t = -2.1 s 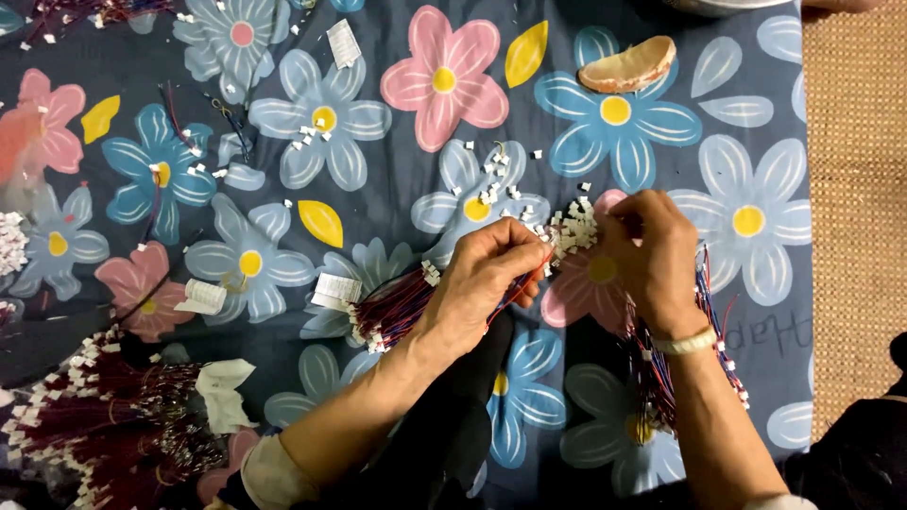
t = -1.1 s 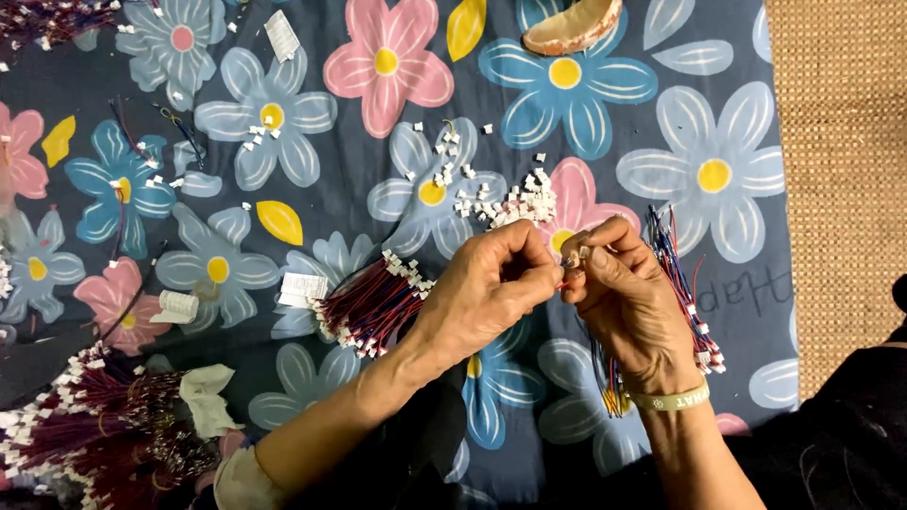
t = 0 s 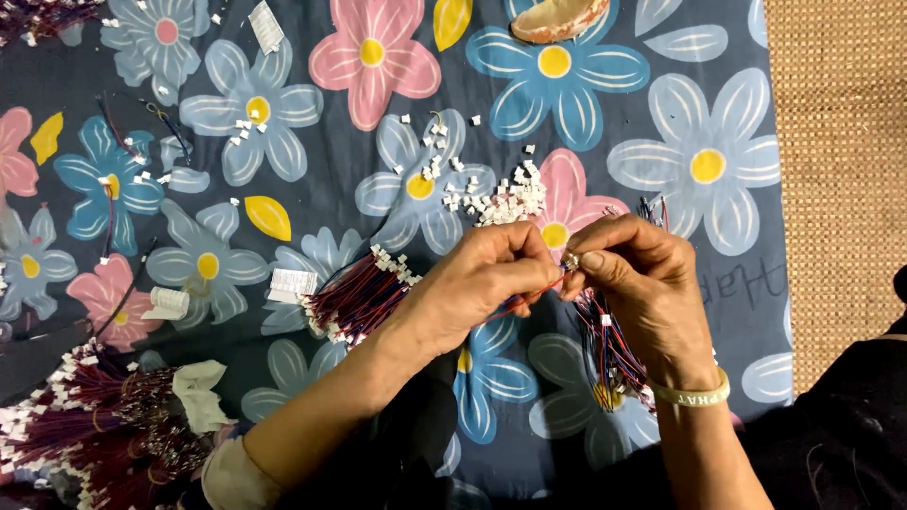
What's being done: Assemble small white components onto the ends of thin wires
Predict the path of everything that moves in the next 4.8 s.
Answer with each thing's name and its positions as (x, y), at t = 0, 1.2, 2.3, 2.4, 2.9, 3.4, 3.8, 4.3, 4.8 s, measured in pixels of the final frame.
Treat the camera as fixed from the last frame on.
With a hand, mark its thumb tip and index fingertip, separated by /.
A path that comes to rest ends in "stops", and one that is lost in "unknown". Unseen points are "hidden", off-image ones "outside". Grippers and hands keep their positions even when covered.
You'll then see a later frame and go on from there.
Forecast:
red and blue wire pair: (536, 292) (563, 257) (553, 275) (552, 276) hidden hidden hidden hidden hidden
red and blue wire pair: hidden hidden hidden hidden hidden hidden (697, 265) (622, 252) (526, 237)
left hand: (552, 279)/(545, 282) (548, 257)/(546, 263) (547, 264)/(529, 273) (545, 265)/(531, 272) (437, 234)/(433, 236) (357, 258)/(358, 263) (352, 259)/(352, 262) (471, 265)/(476, 266) (513, 258)/(515, 259)
right hand: (579, 255)/(577, 255) (586, 245)/(584, 244) (577, 257)/(574, 255) (574, 257)/(572, 257) (729, 287)/(733, 275) (685, 307)/(685, 299) (713, 300)/(721, 303) (589, 296)/(595, 286) (530, 282)/(530, 279)

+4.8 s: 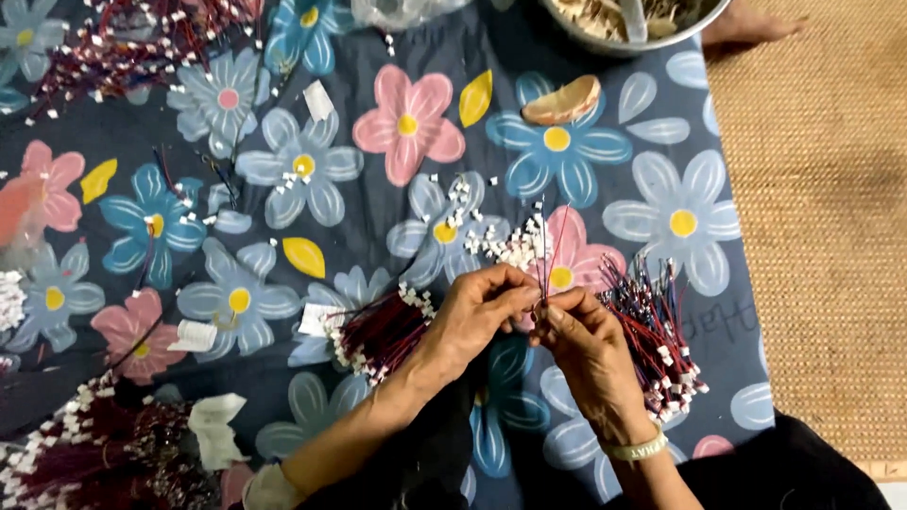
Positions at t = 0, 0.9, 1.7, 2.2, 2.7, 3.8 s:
red and blue wire pair: (546, 276) (521, 300) (471, 303) (479, 300) hidden hidden
left hand: (534, 294)/(535, 295) (519, 255)/(514, 260) (495, 249)/(489, 267) (505, 255)/(500, 265) (503, 257)/(495, 275) unknown
right hand: (551, 313)/(550, 311) (522, 335)/(528, 330) (539, 258)/(548, 256) (543, 248)/(552, 232) (537, 250)/(543, 238) (547, 141)/(557, 134)

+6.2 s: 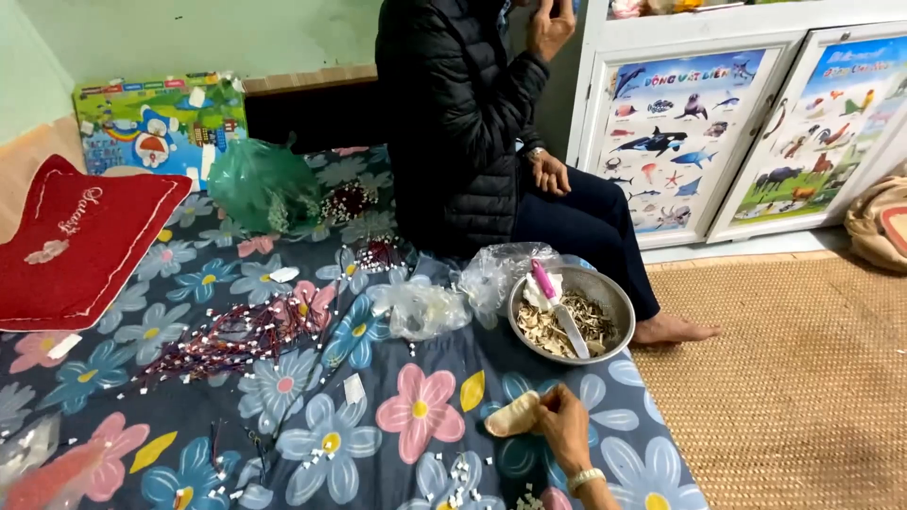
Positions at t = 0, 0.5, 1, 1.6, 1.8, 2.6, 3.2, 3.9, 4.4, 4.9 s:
pomelo segment peel: (513, 415) (541, 333) (554, 350) (580, 353) stops
right hand: (540, 409)/(545, 408) (563, 339)/(571, 335) (566, 361)/(570, 362) outside outside outside outside outside outside outside

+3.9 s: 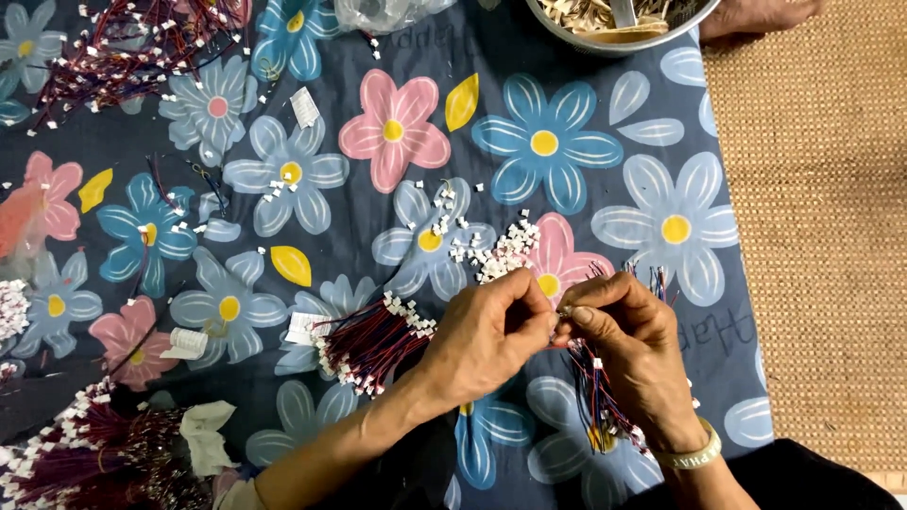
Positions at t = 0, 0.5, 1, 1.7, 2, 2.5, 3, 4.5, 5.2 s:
red and blue wire pair: (553, 337) (524, 355) (534, 351) (557, 344) (554, 351) (579, 309) (645, 264) (630, 290) (612, 291)
small white connector: (565, 312) (566, 311) (559, 317) (570, 313) (574, 312) (586, 289) (660, 257) (633, 282) (616, 279)
left hand: (554, 319)/(538, 327) (554, 318)/(542, 323) (551, 324)/(544, 328) (560, 318)/(551, 325) (567, 317)/(558, 326) (567, 309)/(571, 305) (645, 252)/(634, 259) (630, 284)/(612, 292) (611, 288)/(604, 294)
right hand: (574, 314)/(577, 313) (574, 315)/(575, 313) (571, 318)/(570, 321) (579, 315)/(577, 317) (583, 314)/(583, 319) (598, 289)/(591, 295) (671, 260)/(669, 257) (644, 283)/(642, 286) (623, 285)/(628, 283)

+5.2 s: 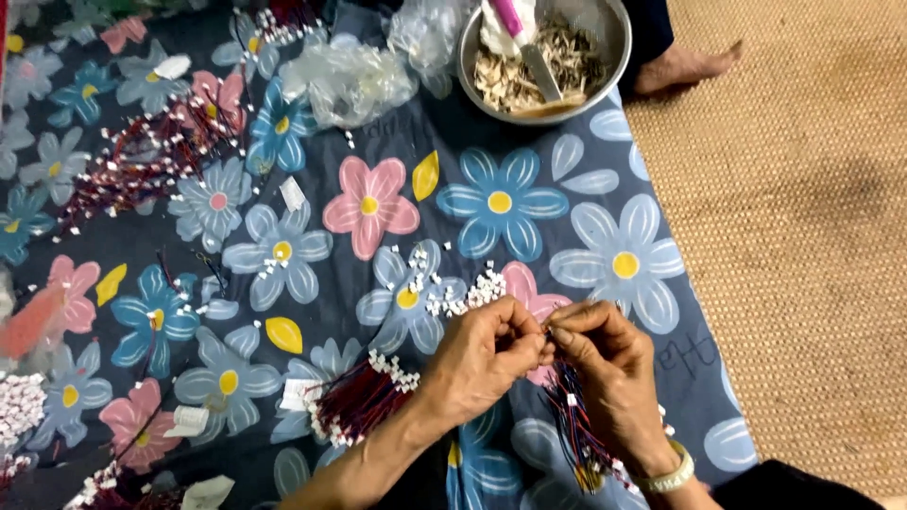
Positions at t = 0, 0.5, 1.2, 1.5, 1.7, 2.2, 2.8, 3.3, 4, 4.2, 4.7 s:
red and blue wire pair: (546, 340) (528, 345) (345, 378) hidden hidden hidden hidden hidden hidden hidden hidden
red and blue wire pair: hidden hidden hidden hidden hidden (655, 415) (495, 394) (476, 368) (476, 360) (475, 370) (457, 390)
left hand: (544, 338)/(539, 344) (521, 342)/(514, 354) (345, 366)/(342, 369) (351, 367)/(349, 369) (358, 365)/(353, 368) (371, 351)/(370, 350) (483, 403)/(485, 416) (478, 391)/(475, 399) (477, 384)/(472, 393) (472, 371)/(467, 381) (454, 342)/(457, 349)
right hand: (555, 334)/(559, 332) (552, 336)/(552, 342) (686, 407)/(684, 398) (680, 419)/(681, 401) (664, 425)/(664, 413) (686, 458)/(682, 458) (507, 417)/(507, 422) (489, 413)/(492, 410) (485, 408)/(491, 404) (476, 416)/(485, 415) (470, 413)/(472, 410)

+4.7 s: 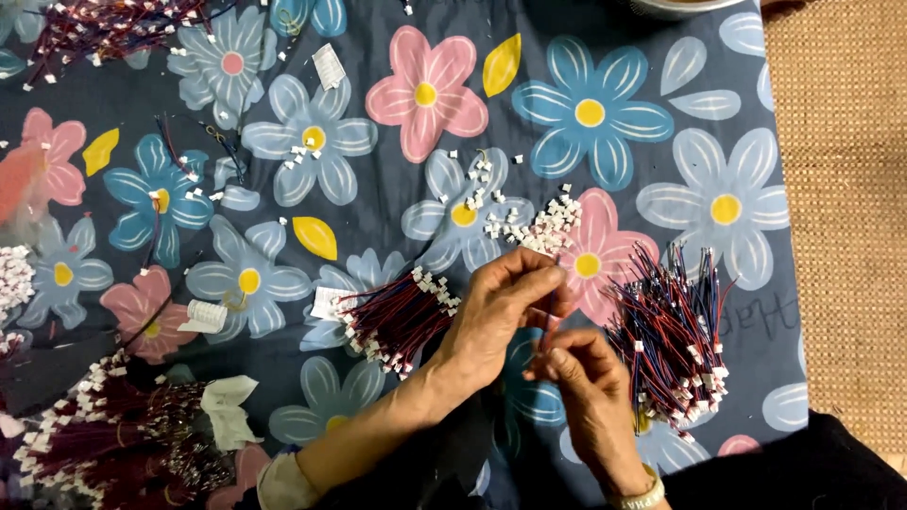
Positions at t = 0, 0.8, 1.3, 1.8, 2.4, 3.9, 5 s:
red and blue wire pair: (546, 326) (496, 288) (539, 280) (617, 297) (645, 300) (650, 308) (665, 313)
small white connector: hidden hidden (632, 186) (650, 274) (659, 284) (669, 289) (662, 292)
left hand: (556, 274)/(556, 283) (526, 248)/(515, 258) (555, 250)/(544, 259) (603, 283)/(590, 294) (643, 289)/(633, 290) (648, 301)/(638, 307) (664, 303)/(648, 308)
right hand: (554, 351)/(553, 347) (586, 232)/(592, 228) (652, 183)/(650, 184) (652, 282)/(660, 274) (668, 288)/(670, 286) (680, 294)/(686, 293) (671, 300)/(676, 297)

